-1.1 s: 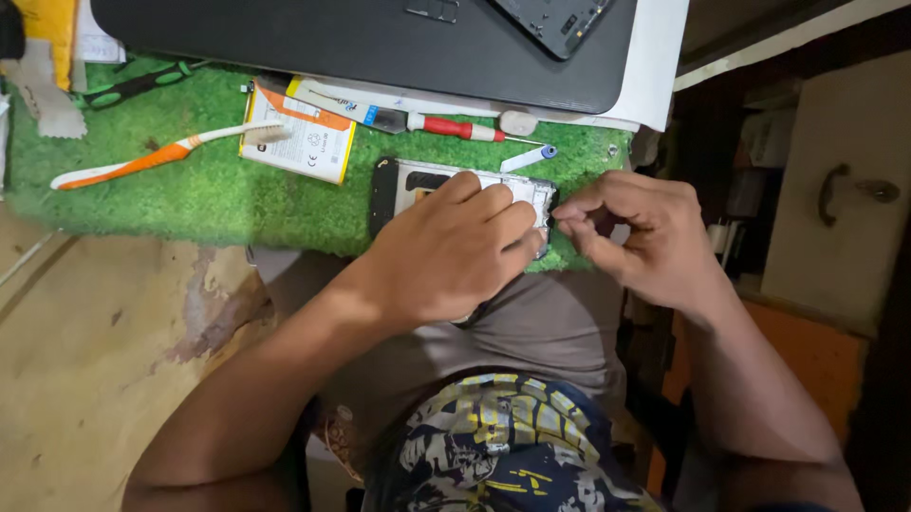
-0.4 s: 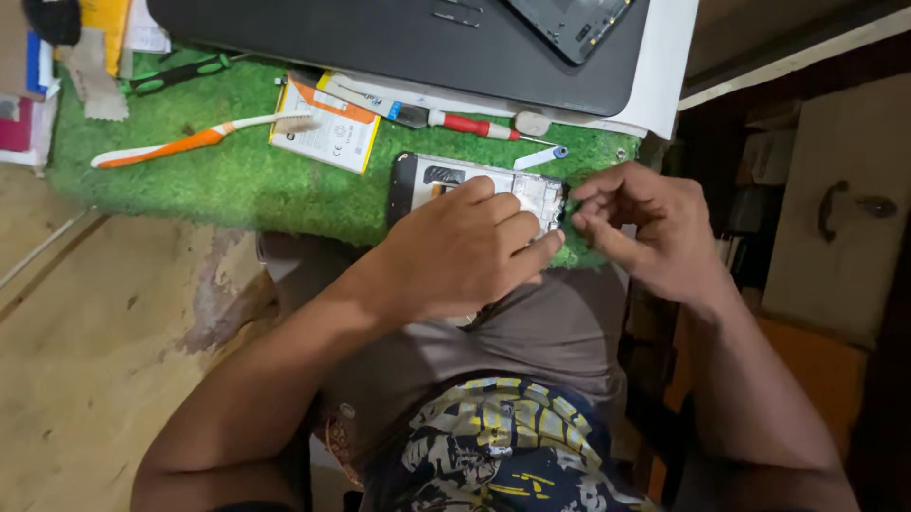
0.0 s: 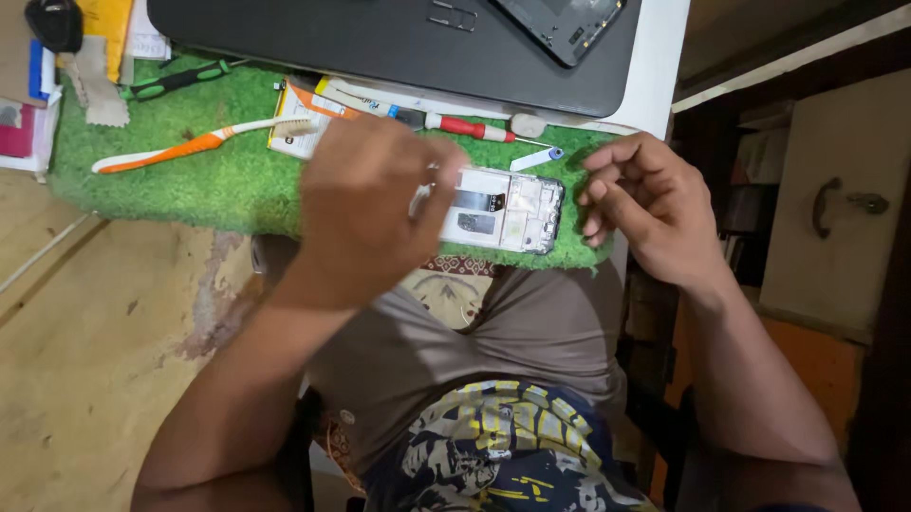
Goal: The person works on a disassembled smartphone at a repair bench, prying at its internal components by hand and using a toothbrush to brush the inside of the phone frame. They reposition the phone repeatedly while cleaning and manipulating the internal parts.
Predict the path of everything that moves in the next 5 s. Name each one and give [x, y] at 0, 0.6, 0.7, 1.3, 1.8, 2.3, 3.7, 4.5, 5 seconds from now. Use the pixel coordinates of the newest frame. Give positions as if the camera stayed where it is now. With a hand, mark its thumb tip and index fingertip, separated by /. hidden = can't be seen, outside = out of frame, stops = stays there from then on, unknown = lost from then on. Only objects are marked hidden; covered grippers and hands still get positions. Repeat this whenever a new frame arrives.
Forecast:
disassembled smartphone frame: [477, 208] [471, 204] [473, 202] [478, 243] [475, 246] [462, 240] [480, 184] stops
left hand: [457, 171]/[449, 162] [451, 195]/[450, 169] [457, 198]/[458, 167] [458, 208]/[453, 207] [448, 230]/[444, 233] [442, 257]/[440, 256] [472, 222]/[480, 263] [555, 286]/[533, 248] [570, 278]/[550, 190]
right hand: [599, 185]/[593, 167] [533, 262]/[554, 161] [537, 259]/[558, 157] [549, 273]/[561, 167] [570, 222]/[569, 109] [590, 162]/[598, 88] [584, 25]/[587, 17] [636, 82]/[655, 74] [569, 173]/[577, 161]

